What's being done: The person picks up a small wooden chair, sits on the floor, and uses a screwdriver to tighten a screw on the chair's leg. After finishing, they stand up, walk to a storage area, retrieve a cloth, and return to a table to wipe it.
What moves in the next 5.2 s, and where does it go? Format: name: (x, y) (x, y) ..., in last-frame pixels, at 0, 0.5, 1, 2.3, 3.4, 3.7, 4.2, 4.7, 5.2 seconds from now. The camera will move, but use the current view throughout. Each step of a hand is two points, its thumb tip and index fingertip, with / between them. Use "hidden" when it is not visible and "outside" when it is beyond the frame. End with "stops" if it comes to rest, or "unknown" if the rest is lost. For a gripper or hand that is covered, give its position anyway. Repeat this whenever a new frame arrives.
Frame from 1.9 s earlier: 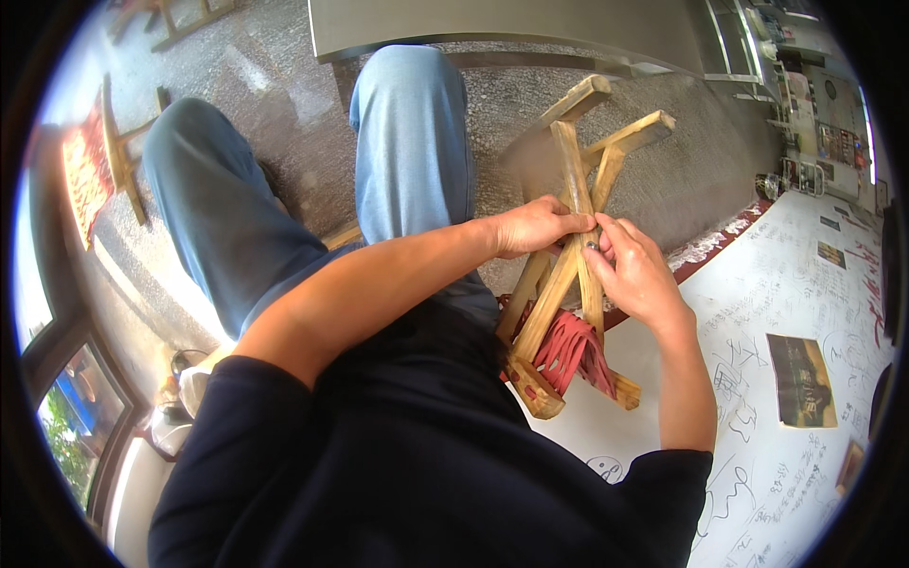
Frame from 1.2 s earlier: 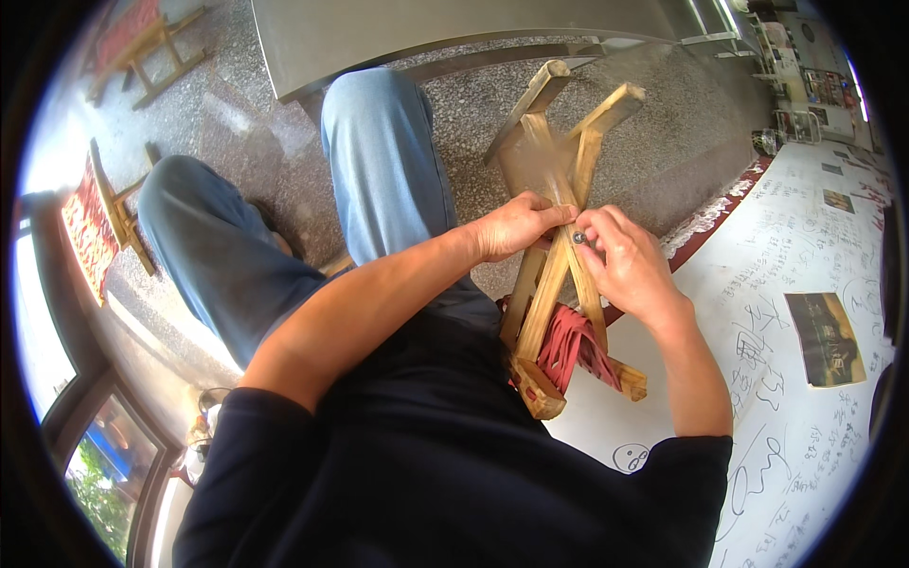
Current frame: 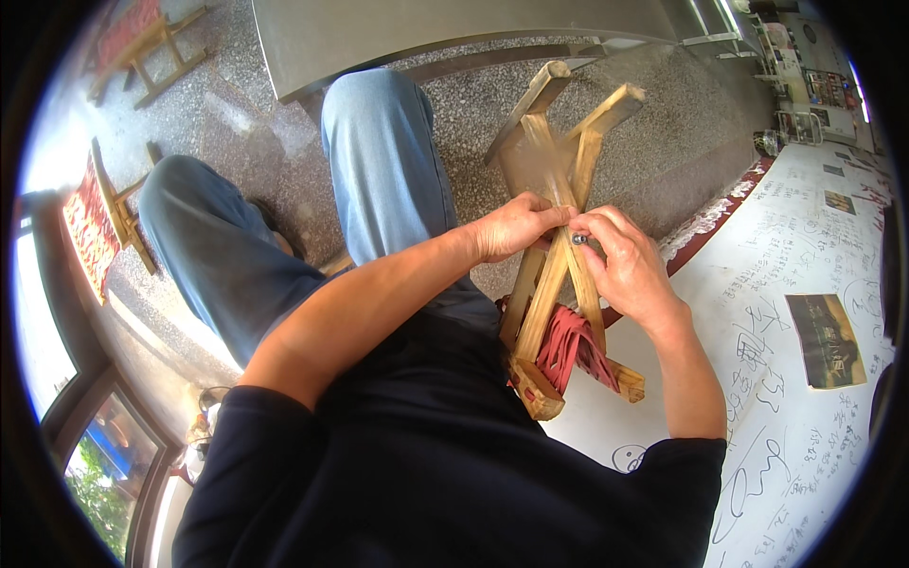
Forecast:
right hand: (584, 244)/(581, 227) (592, 247)/(575, 209) (619, 248)/(600, 234) (603, 244)/(590, 236) (581, 245)/(592, 239) (592, 249)/(592, 241) (592, 246)/(588, 236) (583, 243)/(595, 237) (582, 245)/(593, 239)

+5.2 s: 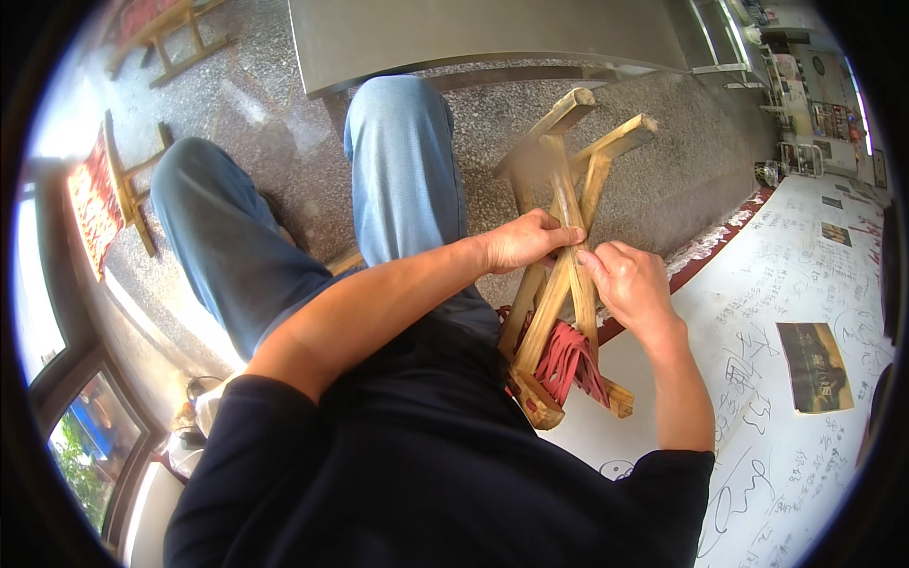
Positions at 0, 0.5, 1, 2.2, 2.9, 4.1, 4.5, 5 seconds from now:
left hand: (585, 232)/(575, 256) (585, 231)/(577, 252) (584, 230)/(576, 251) (581, 229)/(567, 252) (575, 241)/(560, 249) (576, 252)/(570, 254) (566, 267)/(561, 272) (551, 258)/(550, 250)
right hand: (586, 264)/(596, 259) (585, 265)/(593, 257) (586, 262)/(591, 257) (579, 259)/(591, 263) (581, 259)/(585, 261) (583, 287)/(582, 304) (588, 266)/(572, 257) (579, 241)/(558, 242)

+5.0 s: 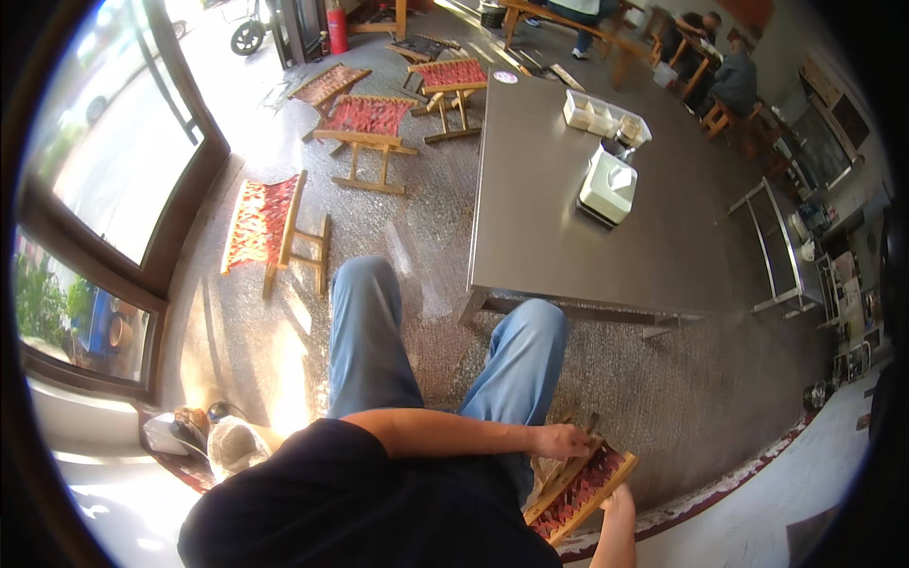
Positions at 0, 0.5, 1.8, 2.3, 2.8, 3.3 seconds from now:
wooden folding stool with red woven seat: (579, 480) (599, 472) (598, 476) (598, 476) hidden hidden
left hand: (585, 454)/(586, 451) (468, 346)/(477, 330) (387, 360)/(380, 355) (633, 280)/(631, 275) (658, 255)/(645, 250) (788, 267)/(782, 266)
right hand: (611, 455)/(594, 454) (634, 471)/(646, 479) (569, 436)/(577, 426) (686, 494)/(677, 501) (797, 380)/(790, 385) (784, 426)/(779, 438)

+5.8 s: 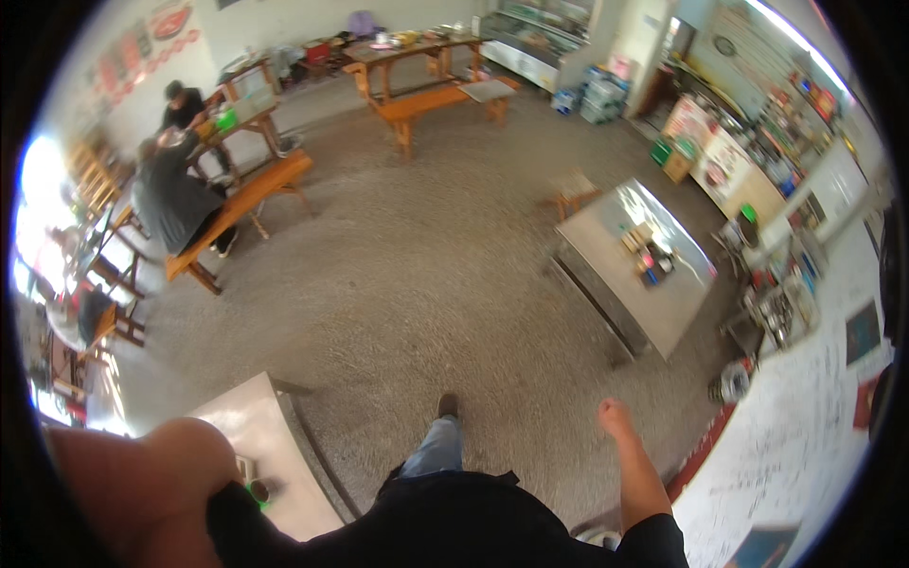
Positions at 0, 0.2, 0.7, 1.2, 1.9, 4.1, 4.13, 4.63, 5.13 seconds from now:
right hand: (604, 414)/(603, 418) (592, 349)/(591, 355) (574, 341)/(578, 345) (563, 148)/(562, 152) (606, 148)/(608, 151) (515, 29)/(515, 30) (511, 27)/(512, 28) (502, 30)/(502, 31) (490, 8)/(490, 10)

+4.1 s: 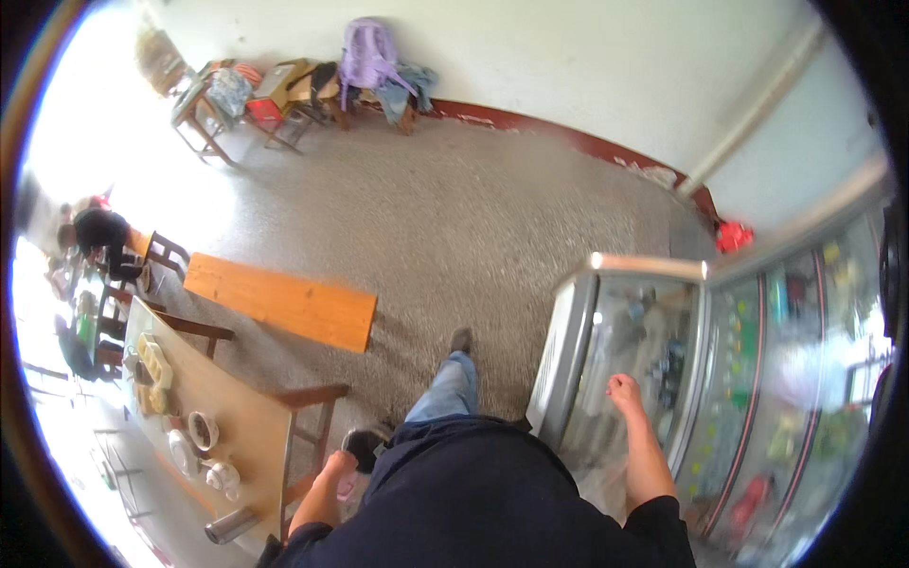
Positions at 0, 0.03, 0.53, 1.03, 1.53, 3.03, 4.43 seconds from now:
left hand: (351, 470)/(348, 470) (351, 467)/(348, 466) (466, 179)/(463, 182) (455, 189)/(447, 189) (676, 135)/(672, 136) (810, 274)/(808, 277) (816, 284)/(814, 282)
right hand: (605, 392)/(602, 393) (609, 373)/(606, 374) (592, 334)/(592, 337) (665, 192)/(662, 200) (640, 303)/(636, 309) (782, 346)/(778, 349) (842, 330)/(840, 332)

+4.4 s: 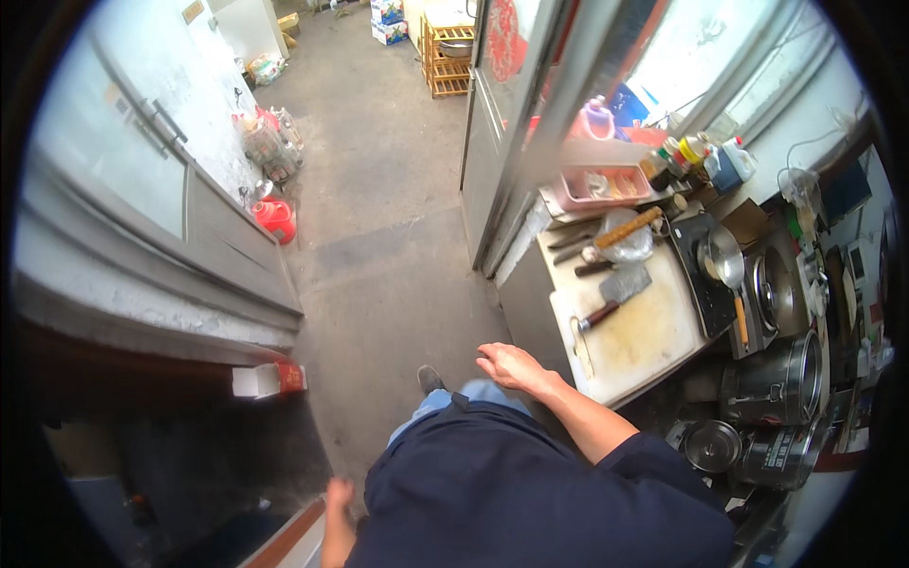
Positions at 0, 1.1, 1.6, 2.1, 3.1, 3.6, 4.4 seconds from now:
left hand: (347, 481)/(344, 486) (305, 185)/(306, 192) (339, 93)/(339, 99) (344, 65)/(342, 70) (337, 6)/(339, 11) outside/(345, 0) unknown
right hand: (483, 364)/(484, 354) (369, 116)/(374, 131) (371, 79)/(375, 84) (392, 53)/(397, 57) (388, 22)/(391, 24) (376, 5)/(378, 7) outside

